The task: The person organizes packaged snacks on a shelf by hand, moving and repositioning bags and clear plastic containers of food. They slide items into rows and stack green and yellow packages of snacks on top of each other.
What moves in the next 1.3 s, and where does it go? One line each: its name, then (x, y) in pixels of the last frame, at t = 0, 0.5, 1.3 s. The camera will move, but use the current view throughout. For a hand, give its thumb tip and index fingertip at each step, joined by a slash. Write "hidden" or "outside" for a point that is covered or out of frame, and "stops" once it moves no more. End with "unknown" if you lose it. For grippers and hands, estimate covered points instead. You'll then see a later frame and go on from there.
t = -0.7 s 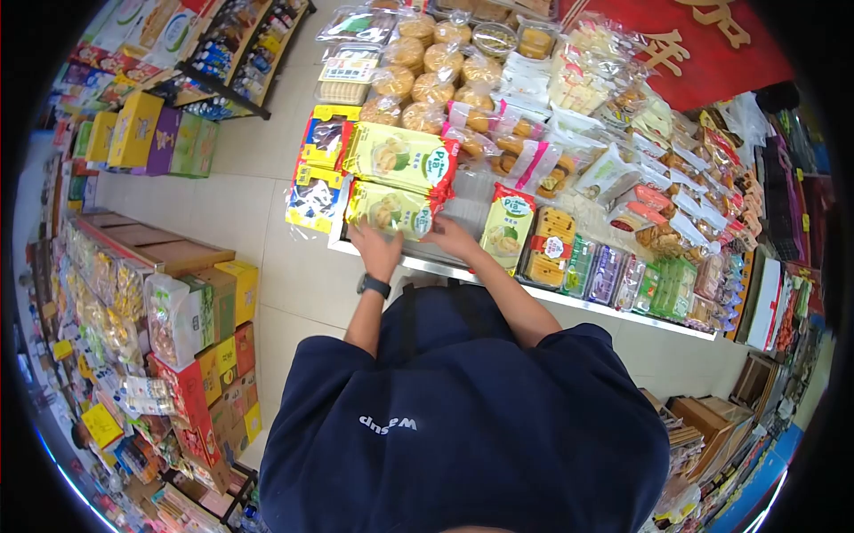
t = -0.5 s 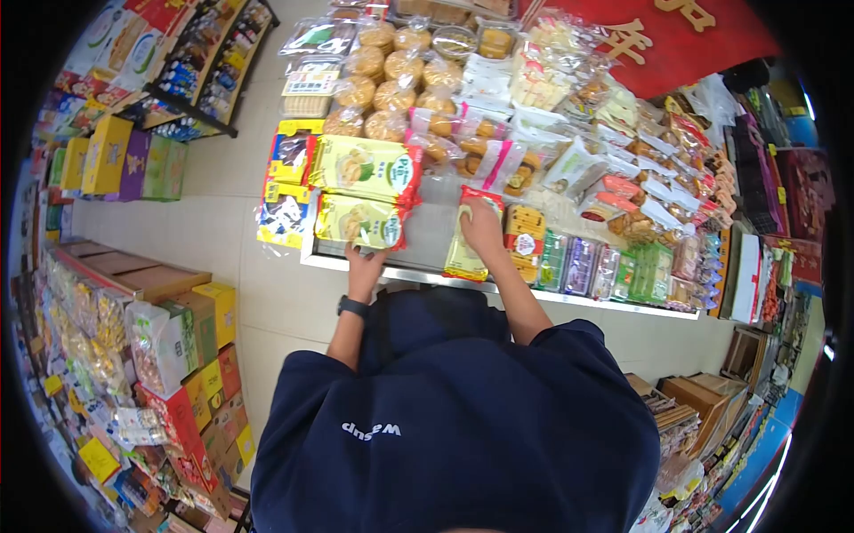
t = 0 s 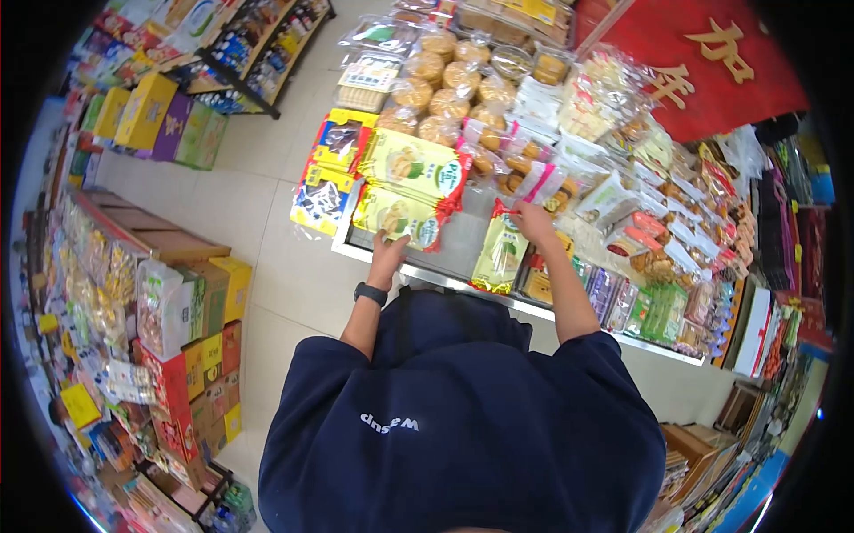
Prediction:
green and yellow snack package with red ends: (502, 248) (443, 254) (394, 217)
left hand: (406, 236)/(384, 229) (384, 246)/(405, 251) (363, 212)/(348, 194)
right hand: (510, 216)/(515, 213) (489, 239)/(499, 242) (426, 254)/(434, 229)

